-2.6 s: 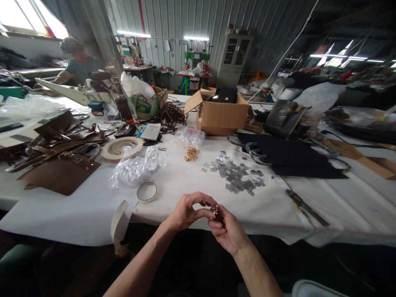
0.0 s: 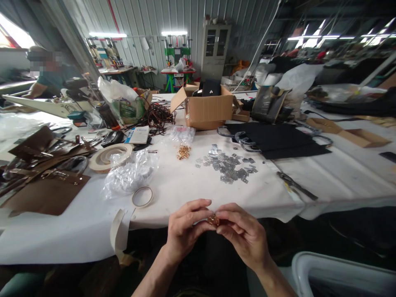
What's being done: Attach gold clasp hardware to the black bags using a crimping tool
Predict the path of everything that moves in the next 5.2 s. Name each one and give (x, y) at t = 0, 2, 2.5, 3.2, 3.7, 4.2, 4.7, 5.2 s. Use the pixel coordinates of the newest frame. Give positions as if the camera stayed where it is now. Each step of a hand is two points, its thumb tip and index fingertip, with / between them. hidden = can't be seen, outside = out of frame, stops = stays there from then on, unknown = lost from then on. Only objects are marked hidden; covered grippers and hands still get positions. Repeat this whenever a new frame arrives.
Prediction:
gold turn-lock clasp: (213, 220) hidden (304, 166) (256, 233) (204, 190) (195, 186) (194, 187) (192, 188)
black bag panel with handle: hidden (282, 133) (268, 160) (222, 222) (209, 228) (202, 223) stops
left hand: (215, 230)/(212, 214) (251, 126)/(247, 128) (242, 170)/(239, 167) (173, 214)/(189, 206) (182, 201)/(182, 196) (182, 198)/(183, 194) stops

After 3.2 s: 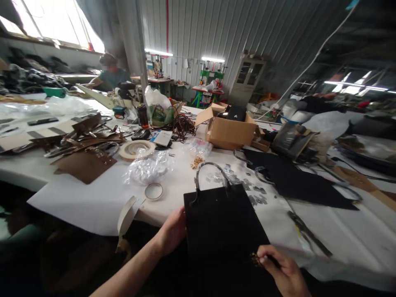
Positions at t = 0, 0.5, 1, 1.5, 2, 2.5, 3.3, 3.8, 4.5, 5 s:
gold turn-lock clasp: (254, 259) (212, 201) (204, 195) (202, 196) (200, 196) (201, 195) (199, 196) (200, 194) stops
black bag panel with handle: (223, 235) (208, 237) (203, 230) (202, 227) (202, 228) (203, 226) (204, 223) (205, 212) (194, 203) (195, 201)
left hand: (184, 211)/(196, 210) (190, 204)/(190, 201) (191, 202)/(191, 199) (190, 201)/(191, 199) (191, 200)/(191, 198) (192, 200)/(192, 198) (192, 201)/(185, 203) (185, 191)/(183, 191) stops
right hand: (257, 256)/(258, 256) (217, 202)/(215, 199) (205, 194)/(203, 193) (203, 192)/(203, 193) (201, 193)/(200, 196) (201, 195)/(200, 196) (202, 196)/(199, 193) (217, 171)/(214, 172) (184, 165)/(188, 160) (191, 156)/(189, 155)

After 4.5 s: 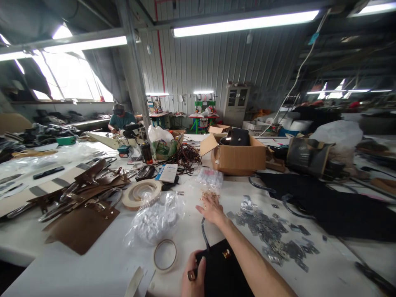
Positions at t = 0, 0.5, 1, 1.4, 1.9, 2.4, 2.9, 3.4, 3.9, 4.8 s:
gold turn-lock clasp: (226, 254) (226, 253) (225, 253) (225, 253) (226, 255) (232, 265) (229, 257) (228, 259) stops
black bag panel with handle: (223, 272) (224, 270) (228, 272) (225, 272) (229, 278) (238, 289) outside outside outside (233, 290)
gold strap loop fitting: hidden hidden hidden hidden hidden (216, 202) (208, 215) (217, 268) (214, 268) (212, 272)
left hand: (205, 255)/(206, 254) (205, 255)/(206, 254) (203, 255)/(206, 255) (204, 255)/(206, 255) (206, 259)/(207, 257) (214, 271)/(216, 270) (207, 261)/(209, 256) (203, 259)/(210, 259) (205, 262)/(209, 256) (207, 260)/(213, 259)
right hand: (198, 208)/(201, 199) (204, 196)/(201, 193) (210, 197)/(206, 197) (199, 203)/(197, 205) (205, 210)/(204, 208) (213, 203)/(212, 203) (209, 220)/(207, 215) (218, 272)/(218, 264) (214, 273)/(213, 267) (205, 212)/(202, 214)

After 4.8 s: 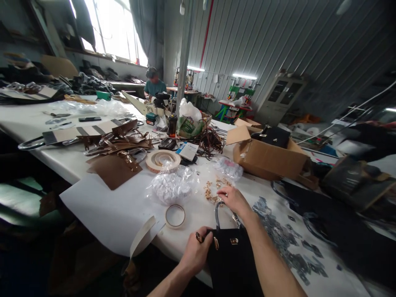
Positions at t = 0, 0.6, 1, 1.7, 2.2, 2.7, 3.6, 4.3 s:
black bag panel with handle: (232, 264) (235, 264) (240, 270) outside outside outside outside (240, 294)
gold strap loop fitting: hidden (213, 198) (228, 197) (252, 257) (254, 266) (256, 246) stops
left hand: (214, 233)/(218, 234) (216, 236)/(220, 239) (217, 236)/(220, 237) (218, 237)/(218, 236) (218, 238)/(218, 235) (218, 238)/(218, 236) (218, 237)/(218, 235) (249, 230)/(250, 230)
right hand: (219, 194)/(215, 195) (213, 200)/(213, 200) (230, 197)/(228, 195) (256, 260)/(254, 257) (259, 272)/(252, 262) (258, 248)/(254, 245) stops

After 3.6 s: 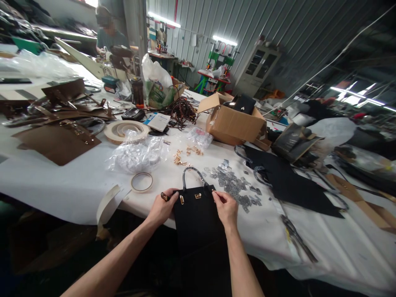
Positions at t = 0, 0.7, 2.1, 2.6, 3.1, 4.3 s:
black bag panel with handle: (200, 231) (198, 228) (199, 231) (200, 223) (227, 231) (195, 238)
left hand: (180, 192)/(182, 192) (208, 184)/(209, 184) unknown
right hand: (215, 192)/(214, 193) (213, 194)/(213, 195) (215, 193)/(213, 191) (224, 200)/(222, 192) (250, 189)/(236, 190) (209, 193)/(211, 187)

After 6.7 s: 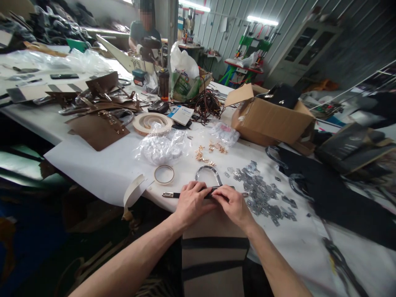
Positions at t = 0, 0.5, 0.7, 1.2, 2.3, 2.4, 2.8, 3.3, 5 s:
black bag panel with handle: (214, 239) (212, 237) (212, 237) (213, 236) (221, 223) (222, 222) (219, 230) (216, 239) (220, 224)
narrow metal backing plate: hidden hidden hidden hidden (250, 170) (249, 170) (270, 172) (252, 197) (230, 195)
left hand: (216, 207)/(214, 190) (215, 206)/(213, 189) (215, 207)/(214, 190) (215, 207)/(213, 189) (211, 202)/(213, 187) (211, 202)/(214, 187) (213, 204)/(216, 188) (235, 203)/(231, 195) (231, 201)/(231, 193)
right hand: (215, 194)/(211, 196) (216, 194)/(212, 195) (215, 192)/(211, 194) (216, 194)/(209, 194) (253, 172)/(251, 172) (250, 172)/(250, 173) (267, 170)/(265, 172) (254, 198)/(254, 196) unknown

